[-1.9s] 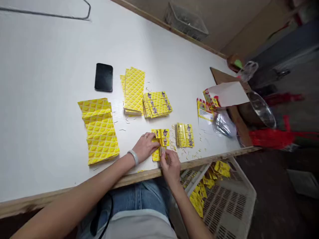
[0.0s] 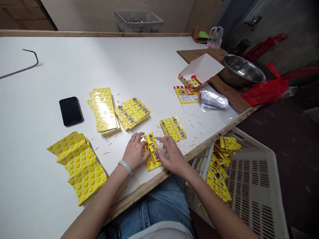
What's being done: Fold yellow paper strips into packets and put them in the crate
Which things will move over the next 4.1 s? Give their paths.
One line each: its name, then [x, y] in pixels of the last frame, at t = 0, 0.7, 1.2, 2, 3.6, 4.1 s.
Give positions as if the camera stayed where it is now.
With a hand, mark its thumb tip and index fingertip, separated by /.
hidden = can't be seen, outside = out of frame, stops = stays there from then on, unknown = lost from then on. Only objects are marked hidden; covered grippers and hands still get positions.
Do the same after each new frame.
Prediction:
yellow paper packet with cartoon dividers: [152, 151] [152, 152] [151, 153] [151, 152] [158, 153] [165, 157]
left hand: [148, 150]/[148, 146] [145, 146]/[150, 145] [147, 156]/[149, 146] [146, 158]/[150, 155] [147, 158]/[154, 154] [155, 163]/[150, 144]
right hand: [157, 152]/[155, 141] [151, 145]/[150, 143] [153, 161]/[154, 157] [154, 159]/[152, 152] [165, 149]/[158, 145] [175, 153]/[168, 152]

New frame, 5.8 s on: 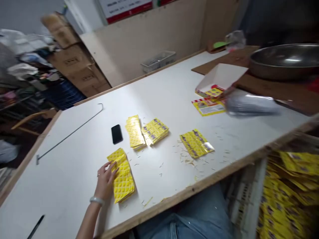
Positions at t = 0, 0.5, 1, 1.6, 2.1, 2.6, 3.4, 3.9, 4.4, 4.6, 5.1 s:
yellow patterned folded paper strip: [121, 175] [114, 176] [138, 175] [158, 173] [146, 166] [146, 166] [146, 166] [163, 175] [162, 178] stops
yellow cartoon divider strip: [197, 143] [197, 143] [197, 143] [192, 142] [168, 155] [163, 159] [174, 173] [183, 166] [167, 166] [169, 168] [170, 169]
left hand: [113, 169]/[114, 163] [112, 164]/[114, 162] [131, 155]/[132, 156] [151, 162]/[153, 157] unknown

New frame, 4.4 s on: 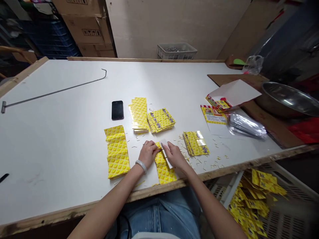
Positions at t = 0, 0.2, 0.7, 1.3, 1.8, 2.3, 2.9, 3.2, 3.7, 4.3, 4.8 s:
yellow patterned folded paper strip: [164, 165] [163, 164] [163, 163] [164, 162] [166, 158] [164, 155] [167, 160] [167, 160] [167, 161] [168, 159] [167, 165]
yellow cartoon divider strip: [167, 155] [168, 158] [167, 159] [172, 158] [178, 171] [172, 173] [181, 169] [177, 166] [176, 166] [176, 166] [169, 154]
left hand: [159, 149]/[159, 151] [159, 149]/[159, 150] [159, 149]/[159, 152] [161, 149]/[161, 148] [166, 165]/[164, 159] [163, 159]/[163, 164] [165, 158]/[165, 163] [168, 159]/[166, 163] [165, 143]/[162, 145] [155, 146]/[159, 136] [163, 150]/[163, 152]
right hand: [164, 145]/[166, 151] [165, 148]/[167, 154] [164, 151]/[165, 155] [172, 151]/[172, 155] [175, 161]/[175, 166] [169, 165]/[169, 168] [181, 156]/[178, 158] [176, 155]/[175, 158] [176, 155]/[173, 158] [176, 155]/[174, 159] [169, 146]/[170, 149]

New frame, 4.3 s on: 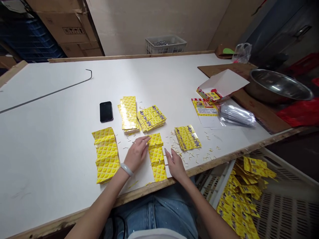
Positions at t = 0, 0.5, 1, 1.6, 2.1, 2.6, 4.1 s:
yellow patterned folded paper strip: [157, 157] [160, 163] [160, 163] [158, 164] [158, 164] [157, 165] [157, 157]
yellow cartoon divider strip: [167, 163] [161, 152] [161, 151] [158, 150] [158, 151] [158, 154] [158, 151]
left hand: [145, 146]/[148, 135] [155, 148]/[155, 150] [154, 148]/[155, 150] [153, 148]/[154, 150] [153, 150]/[155, 151] [157, 163]/[154, 151] [154, 157]/[154, 157]
right hand: [166, 152]/[166, 157] [160, 144]/[161, 146] [157, 144]/[161, 146] [157, 145]/[160, 146] [157, 147]/[160, 148] [158, 157]/[161, 153] [163, 155]/[160, 155]

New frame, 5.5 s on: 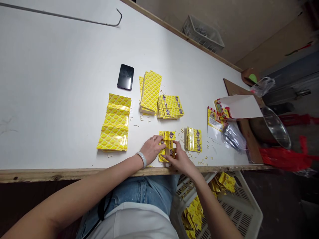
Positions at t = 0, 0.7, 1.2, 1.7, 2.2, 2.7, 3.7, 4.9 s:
left hand: [162, 147]/[164, 147] [165, 148]/[170, 145] [166, 150]/[170, 145] [165, 150]/[171, 150] [167, 147]/[171, 149] stops
right hand: [168, 154]/[172, 141] [172, 152]/[170, 146] [171, 153]/[170, 150] [171, 153]/[168, 151] [172, 154]/[174, 140] [176, 153]/[174, 142] [178, 156]/[178, 147] unknown

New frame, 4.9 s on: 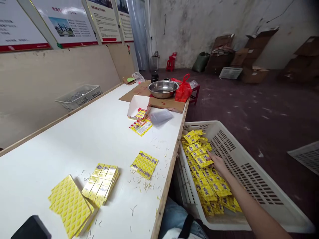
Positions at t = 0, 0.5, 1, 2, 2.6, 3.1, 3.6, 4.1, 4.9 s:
yellow patterned folded paper strip: outside outside outside [128, 225] [130, 223] [126, 221] [122, 218] [124, 215] [126, 221]

